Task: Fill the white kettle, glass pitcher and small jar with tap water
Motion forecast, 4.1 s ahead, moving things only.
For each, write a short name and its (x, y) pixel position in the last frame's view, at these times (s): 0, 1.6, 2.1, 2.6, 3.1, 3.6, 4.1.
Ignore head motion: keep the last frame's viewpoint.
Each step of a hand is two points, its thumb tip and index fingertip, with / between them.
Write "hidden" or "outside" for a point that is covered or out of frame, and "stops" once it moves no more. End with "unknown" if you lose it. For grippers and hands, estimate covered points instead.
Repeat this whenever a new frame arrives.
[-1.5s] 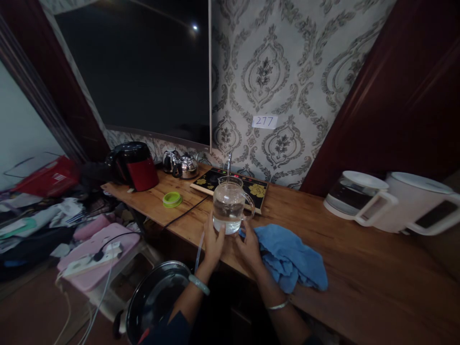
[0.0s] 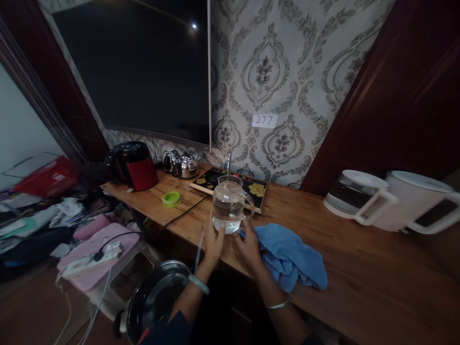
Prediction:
left hand: (222, 223)/(213, 210) (222, 223)/(212, 210) (222, 223)/(213, 210) (222, 223)/(213, 210) (222, 223)/(213, 210) (215, 223)/(213, 213) (213, 177)/(220, 175)

